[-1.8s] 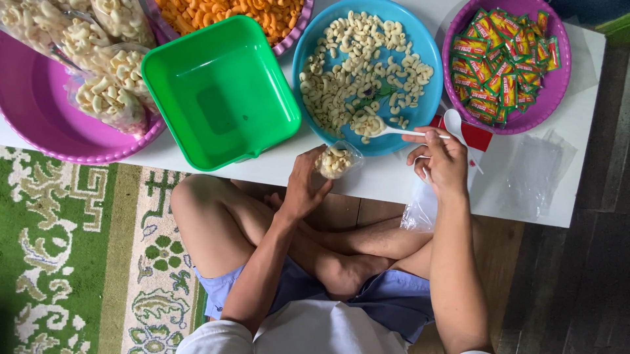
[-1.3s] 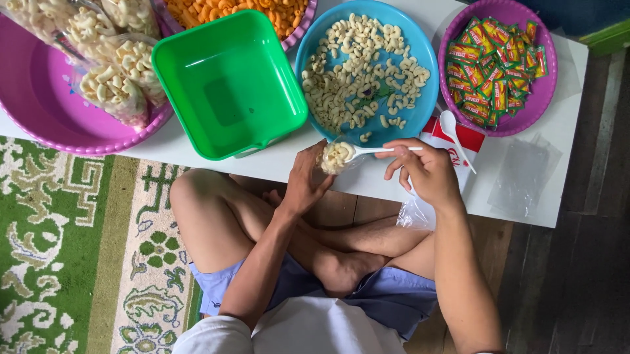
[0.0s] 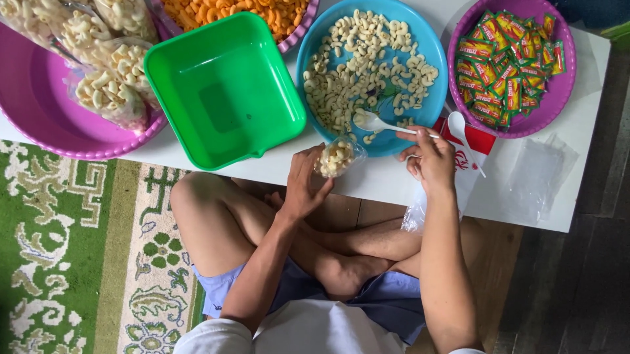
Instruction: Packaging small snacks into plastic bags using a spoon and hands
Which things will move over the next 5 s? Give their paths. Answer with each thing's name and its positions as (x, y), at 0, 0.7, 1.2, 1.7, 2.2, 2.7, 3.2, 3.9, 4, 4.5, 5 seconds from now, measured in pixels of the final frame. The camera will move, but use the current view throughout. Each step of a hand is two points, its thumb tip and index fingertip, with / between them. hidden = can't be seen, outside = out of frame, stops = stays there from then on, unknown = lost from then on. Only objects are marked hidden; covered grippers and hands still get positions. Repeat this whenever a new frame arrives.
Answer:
white plastic spoon: (390, 127) (379, 168) (454, 173) stops
small clear plastic bag of white snacks: (337, 159) (334, 159) (340, 164) (355, 174) (361, 175) (367, 173) (360, 177) stops
left hand: (333, 175)/(324, 149) (333, 177)/(321, 150) (340, 183)/(330, 155) (354, 191)/(351, 160) (350, 191)/(357, 163) (346, 197)/(355, 171) (339, 187)/(348, 162) (350, 192)/(346, 168) (350, 191)/(346, 169) (356, 197)/(348, 170) (353, 184)/(349, 161)
right hand: (424, 131)/(411, 128) (404, 186)/(393, 174) (469, 197)/(472, 196) (371, 201)/(399, 168) (355, 188)/(370, 168) (343, 193)/(376, 166) (350, 193)/(375, 170) (355, 192)/(373, 166) (355, 192)/(373, 165) (362, 190)/(369, 166) (346, 188)/(366, 164)

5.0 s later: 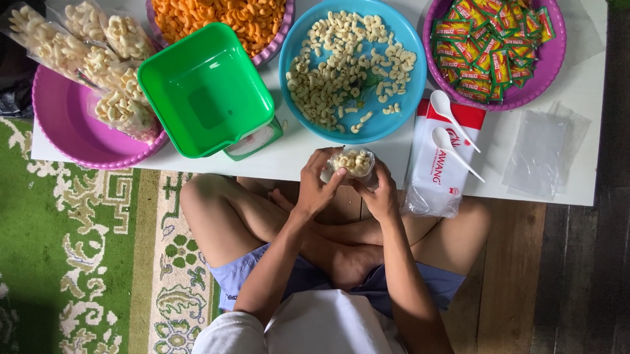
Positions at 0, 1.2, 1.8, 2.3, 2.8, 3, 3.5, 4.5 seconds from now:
left hand: (345, 169)/(342, 150) (369, 182)/(364, 172) (360, 157)/(370, 157) (340, 167)/(343, 149) (351, 165)/(350, 150) (355, 148)/(360, 143) (343, 155)/(353, 142) (342, 175)/(340, 149)

